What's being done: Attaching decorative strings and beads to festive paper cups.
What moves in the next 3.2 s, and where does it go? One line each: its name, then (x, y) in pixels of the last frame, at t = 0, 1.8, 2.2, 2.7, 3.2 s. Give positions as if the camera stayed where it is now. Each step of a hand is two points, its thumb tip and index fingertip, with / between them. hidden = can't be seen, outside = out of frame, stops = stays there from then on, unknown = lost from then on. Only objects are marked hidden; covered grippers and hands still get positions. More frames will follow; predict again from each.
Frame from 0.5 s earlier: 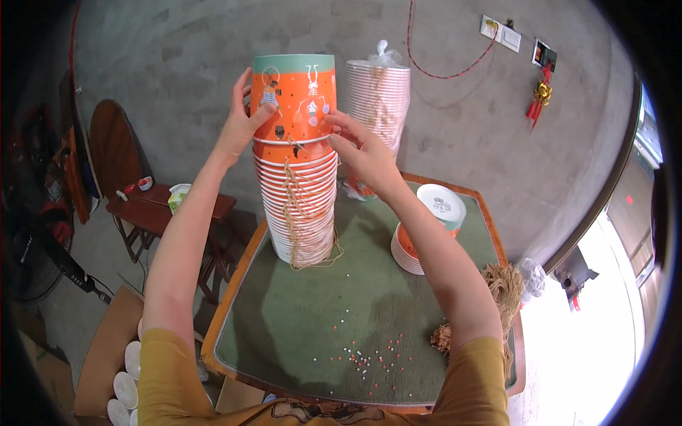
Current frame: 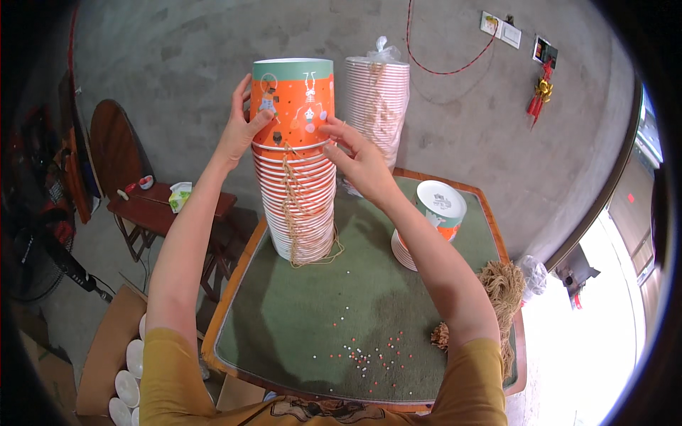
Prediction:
orange festive paper cup: (439, 212) (457, 188) (470, 208) (471, 255) (456, 277)
orange festive paper cup: hidden hidden hidden (370, 238) (362, 289)
left hand: (274, 111)/(248, 78) (389, 239)/(377, 225) (414, 215)/(424, 209) (331, 225)/(335, 223) (360, 330)/(362, 322)
right hand: (326, 149)/(322, 131) (481, 194)/(484, 186) (504, 238)/(507, 231) (487, 299)/(487, 295) (476, 327)/(472, 324)

